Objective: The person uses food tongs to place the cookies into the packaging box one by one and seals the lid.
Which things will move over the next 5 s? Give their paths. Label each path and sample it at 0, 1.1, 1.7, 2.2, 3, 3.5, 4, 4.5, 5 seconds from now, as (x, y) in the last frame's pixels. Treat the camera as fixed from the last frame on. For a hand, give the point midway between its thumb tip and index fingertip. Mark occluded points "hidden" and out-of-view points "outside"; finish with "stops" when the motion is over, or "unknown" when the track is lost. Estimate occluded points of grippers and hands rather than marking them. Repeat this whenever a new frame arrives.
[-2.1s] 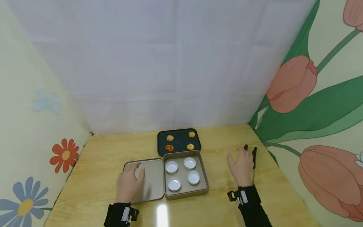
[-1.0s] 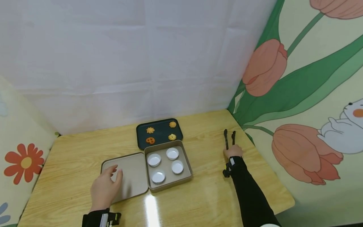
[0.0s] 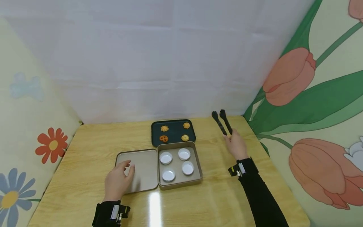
black food tongs: (227, 130) (198, 133) (197, 133) (197, 133) (190, 129) (181, 152) (181, 153) (180, 154) (182, 125)
pale yellow swirl cookie: (185, 137) (185, 137) (185, 135) (185, 135) (173, 127) (164, 151) (166, 154) (166, 158) (165, 160)
left hand: (125, 165) (121, 169) (119, 170) stops
right hand: (224, 133) (195, 137) (194, 138) (194, 139) (185, 131) (178, 153) (177, 155) (176, 156) (176, 129)

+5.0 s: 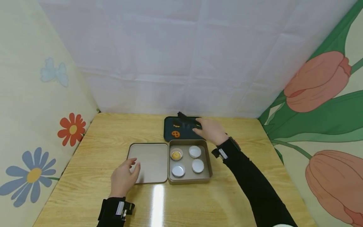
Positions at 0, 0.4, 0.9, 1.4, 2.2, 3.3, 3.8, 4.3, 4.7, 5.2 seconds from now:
black food tongs: (196, 124) (188, 128) (188, 131) (188, 132) (188, 132) (181, 129) (180, 129) (182, 128) (190, 123) (188, 123)
brown pretzel-shaped cookie: (176, 134) (176, 134) (176, 134) (175, 133) (176, 133) (170, 129) stops
left hand: (132, 163) (129, 163) (127, 165) (133, 166) (148, 180) (142, 164) (141, 163) unknown
right hand: (189, 127) (183, 131) (184, 136) (184, 136) (184, 136) (176, 134) (175, 134) (178, 133) (185, 129) (184, 129)

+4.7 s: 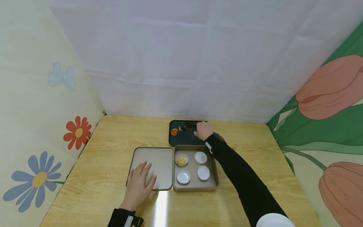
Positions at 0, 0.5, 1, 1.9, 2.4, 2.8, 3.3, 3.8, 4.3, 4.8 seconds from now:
black food tongs: (196, 127) (195, 127) (193, 127) (204, 126) (218, 154) (217, 160) (216, 161) (219, 131) (216, 128) (216, 128)
flower-shaped golden cookie: (181, 128) (183, 127) (183, 126) (191, 121) (203, 147) (201, 154) (200, 157) stops
right hand: (192, 134) (190, 134) (187, 132) (199, 132) (215, 159) (213, 165) (213, 165) (215, 135) (212, 134) (212, 133)

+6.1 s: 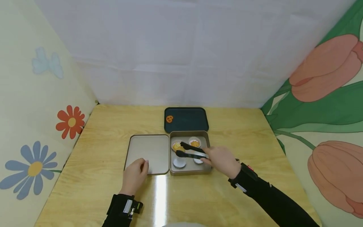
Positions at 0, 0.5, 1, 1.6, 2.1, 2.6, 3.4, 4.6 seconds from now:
black food tongs: (200, 154) (197, 160) (197, 156) (186, 115) (182, 116) stops
round golden cookie: (180, 149) (179, 158) stops
left hand: (140, 167) (140, 162) (140, 162) (139, 163) (133, 164) stops
right hand: (199, 157) (196, 165) (195, 158) (182, 120) (178, 121) (179, 122) (181, 120) (181, 117)

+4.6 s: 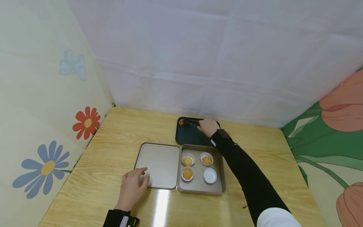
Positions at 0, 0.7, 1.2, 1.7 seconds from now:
black food tongs: (198, 125) (197, 123) (196, 123) (206, 124)
brown pretzel-shaped cookie: (181, 122) (184, 121) (183, 121) (189, 121)

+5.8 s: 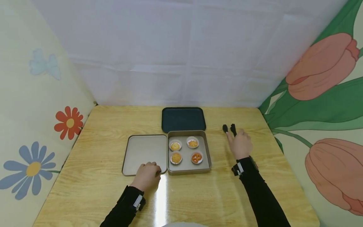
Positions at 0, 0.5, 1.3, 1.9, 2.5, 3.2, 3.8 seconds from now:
square metal box lid: (146, 154) (145, 154) (146, 132) (173, 123) (191, 142) (189, 150) (189, 150)
left hand: (154, 176) (154, 173) (136, 138) (142, 135) (163, 150) (164, 159) (164, 159)
right hand: (229, 133) (223, 130) (186, 137) (190, 129) (208, 132) unknown

